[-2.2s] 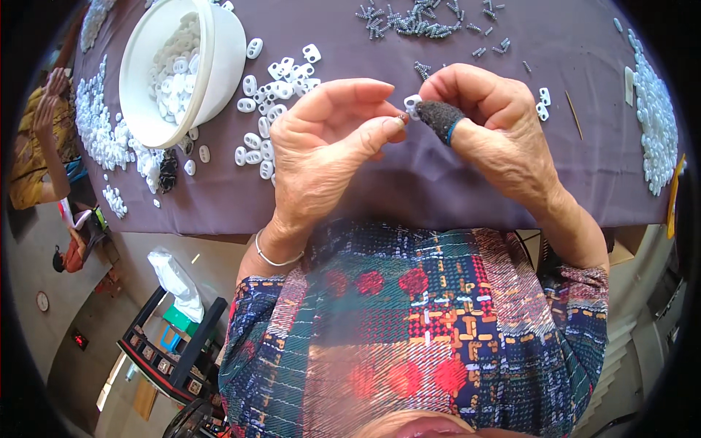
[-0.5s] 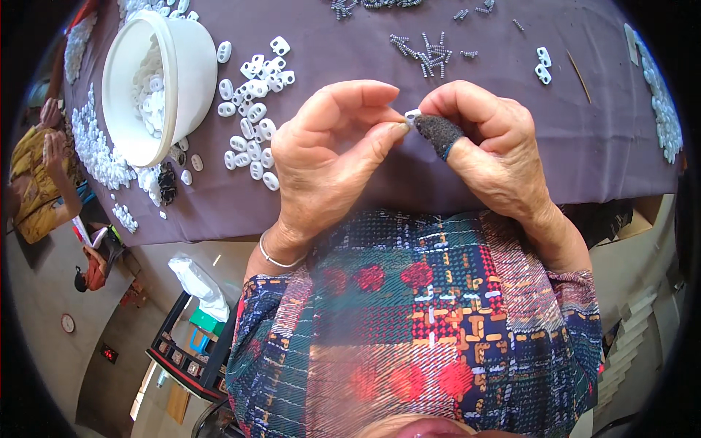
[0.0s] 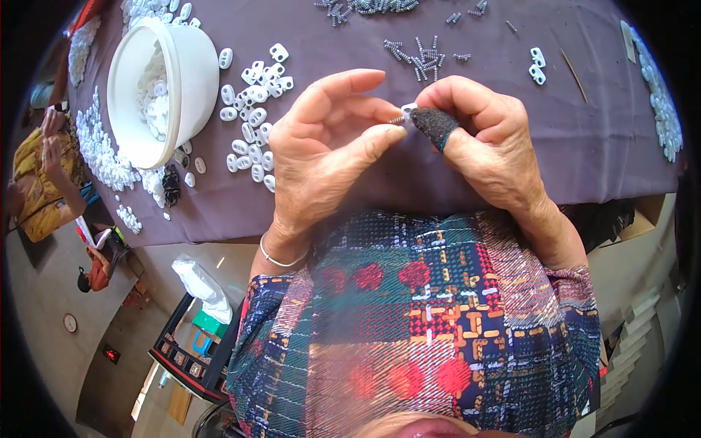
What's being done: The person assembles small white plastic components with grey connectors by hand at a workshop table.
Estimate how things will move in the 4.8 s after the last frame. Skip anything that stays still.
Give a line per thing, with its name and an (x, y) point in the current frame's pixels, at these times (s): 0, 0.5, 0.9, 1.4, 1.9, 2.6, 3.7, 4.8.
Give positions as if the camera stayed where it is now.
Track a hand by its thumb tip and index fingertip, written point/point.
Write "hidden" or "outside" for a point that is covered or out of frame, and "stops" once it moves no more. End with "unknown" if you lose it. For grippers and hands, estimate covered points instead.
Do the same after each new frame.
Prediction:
white two-hole cord lock plunger: (410, 113) (409, 111) (408, 113) (409, 107) (413, 101) (423, 101) (422, 108) (375, 93)
small grey metal spring: (398, 119) (401, 117) (403, 114) (404, 111) (405, 107) hidden (406, 111) hidden
white oval cord lock shell: hidden hidden hidden hidden hidden hidden (370, 108) (341, 97)
left hand: (396, 129)/(377, 79) (395, 124)/(393, 115) (395, 118)/(396, 118) (394, 110)/(396, 110) (390, 101)/(397, 102) (406, 115)/(399, 108) (358, 112)/(354, 99) (348, 126)/(350, 109)
right hand: (430, 120)/(421, 111) (428, 117)/(419, 107) (437, 120)/(422, 109) (434, 119)/(417, 103) (433, 108)/(421, 100) (438, 110)/(426, 106) (437, 112)/(423, 109) (407, 118)/(382, 102)

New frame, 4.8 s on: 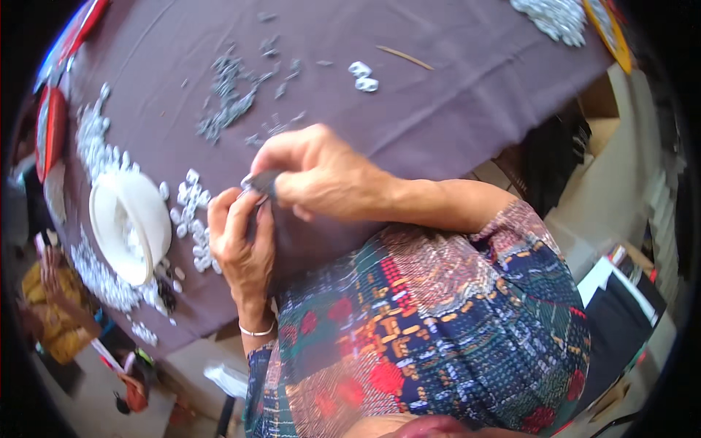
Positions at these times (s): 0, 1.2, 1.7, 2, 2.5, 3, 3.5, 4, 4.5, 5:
white two-hole cord lock plunger: (249, 182) (271, 172) (278, 170) (285, 172) (281, 180) (283, 178) (281, 186) stops
small grey metal spring: hidden (261, 181) (270, 178) (276, 181) (274, 187) (276, 187) hidden hidden hidden hidden
white oval cord lock shell: (245, 188) (260, 189) (262, 193) (261, 191) (265, 196) (265, 196) (271, 197) stops
left hand: (261, 207)/(253, 194) (260, 193)/(254, 183) (257, 194)/(253, 181) (243, 194)/(252, 179) (256, 198)/(257, 184) (256, 199)/(258, 187) (263, 197)/(264, 186) (267, 199)/(267, 188) (269, 201)/(267, 191) (269, 195)/(265, 188)
right hand: (278, 187)/(257, 185) (278, 171)/(274, 174) (284, 166)/(284, 168) (312, 177)/(290, 169) (298, 178)/(288, 176) (309, 179)/(292, 174) (306, 182)/(286, 179) (297, 182)/(291, 182) (303, 180)/(290, 186) (299, 180)/(285, 186)

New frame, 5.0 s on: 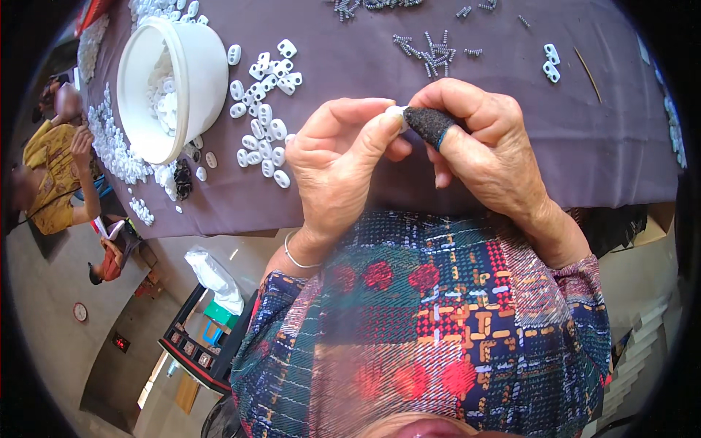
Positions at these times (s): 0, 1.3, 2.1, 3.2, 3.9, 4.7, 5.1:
white oval cord lock shell: (396, 119) (402, 126) (401, 130) (401, 135) (398, 131) (406, 125) (402, 127)
left hand: (391, 117)/(386, 105) (390, 120)/(391, 113) (391, 130)/(392, 125) (392, 138)/(390, 127) (391, 136)/(390, 128) (389, 126)/(391, 118) (389, 123)/(391, 120)
right hand: (434, 119)/(412, 116) (418, 146)/(428, 125) (423, 151)/(421, 131) (425, 156)/(414, 127) (418, 158)/(409, 121) (407, 143)/(404, 104) (411, 145)/(404, 105)

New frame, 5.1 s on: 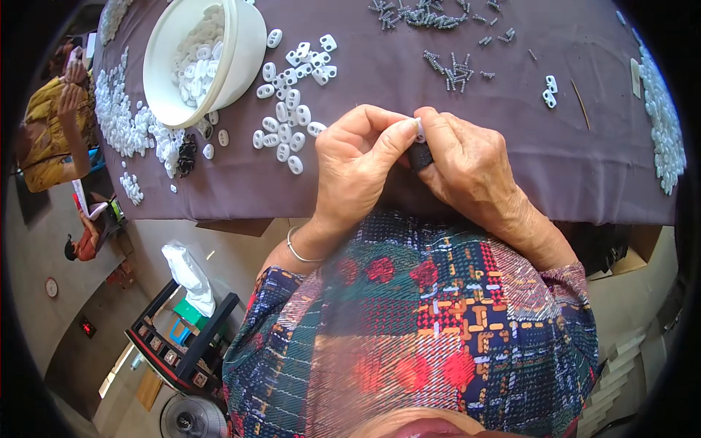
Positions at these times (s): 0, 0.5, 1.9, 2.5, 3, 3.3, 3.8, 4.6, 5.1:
white oval cord lock shell: (418, 130) (421, 131) (320, 100) (412, 123) (172, 80) hidden hidden hidden hidden
left hand: (410, 124)/(410, 123) (411, 123)/(411, 121) (298, 99)/(309, 99) (404, 119)/(401, 117) (167, 87)/(163, 84) (203, 93)/(181, 92) (328, 97)/(314, 67) (355, 99)/(347, 78) (358, 100)/(352, 88)
right hand: (421, 150)/(422, 112) (421, 147)/(423, 109) (427, 142)/(420, 105) (417, 139)/(415, 102) (431, 139)/(427, 93) (439, 132)/(430, 96) (434, 138)/(424, 105) (436, 150)/(423, 118) (474, 131)/(468, 103)

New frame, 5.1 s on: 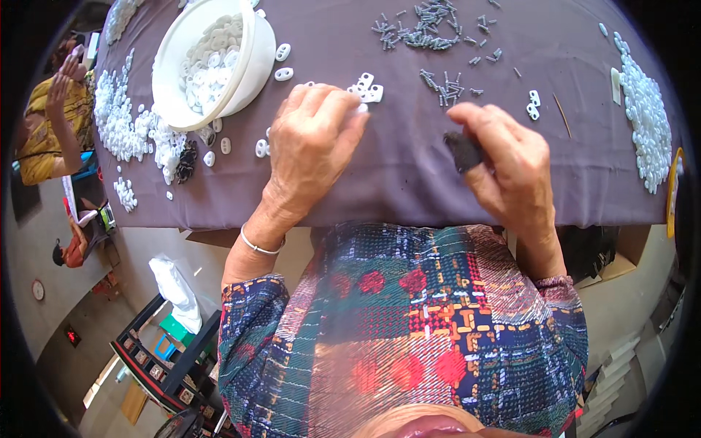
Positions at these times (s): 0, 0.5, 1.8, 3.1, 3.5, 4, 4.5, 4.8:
white oval cord lock shell: hidden hidden hidden (392, 132) (407, 139) (423, 147) (418, 146) (411, 143)
left hand: (356, 115)/(351, 103) (392, 144)/(398, 132) (371, 145)/(373, 135) (369, 126)/(383, 117) (401, 147)/(400, 137) (425, 150)/(422, 137) (419, 148)/(417, 138) (409, 149)/(406, 139)
right hand: (464, 142)/(459, 117) (471, 97)/(453, 72) (457, 110)/(429, 87) (451, 112)/(422, 88) (457, 110)/(420, 85) (369, 83)/(336, 69) (397, 66)/(368, 49) (470, 93)/(441, 70)

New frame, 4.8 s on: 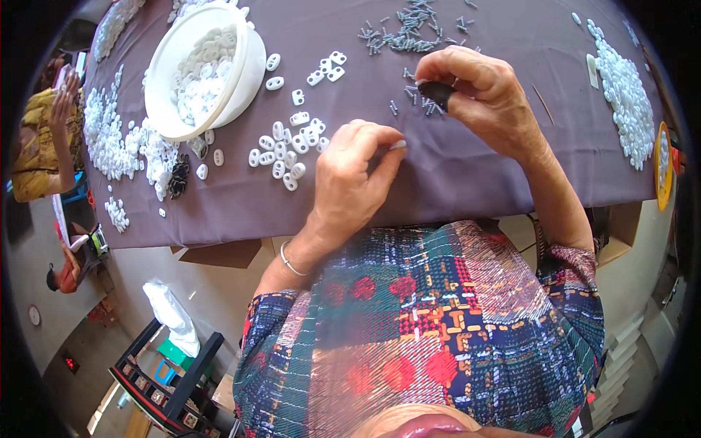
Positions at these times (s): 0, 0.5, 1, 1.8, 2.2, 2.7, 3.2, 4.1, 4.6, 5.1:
white oval cord lock shell: (399, 143) (384, 124) (384, 124) (384, 124) (384, 124) (384, 124) (384, 124) hidden hidden hidden
white two-hole cord lock plunger: hidden hidden hidden (399, 139) (405, 141) (427, 112) (434, 118) (415, 130) (406, 142) (402, 145)
left hand: (397, 151)/(393, 142) (385, 154)/(380, 139) (401, 150)/(397, 132) (390, 139)/(392, 133) (391, 145)/(394, 143) (378, 126)/(362, 117) (367, 117)/(359, 104) (390, 144)/(382, 122) (394, 149)/(385, 125) (392, 150)/(384, 132)
right hand: (452, 92)/(423, 72) (435, 119)/(427, 108) (442, 146)/(423, 130) (423, 154)/(416, 124) (416, 149)/(410, 136) (436, 128)/(431, 115) (449, 135)/(442, 118) (442, 145)/(433, 130) (439, 159)/(426, 141) (443, 164)/(423, 143)

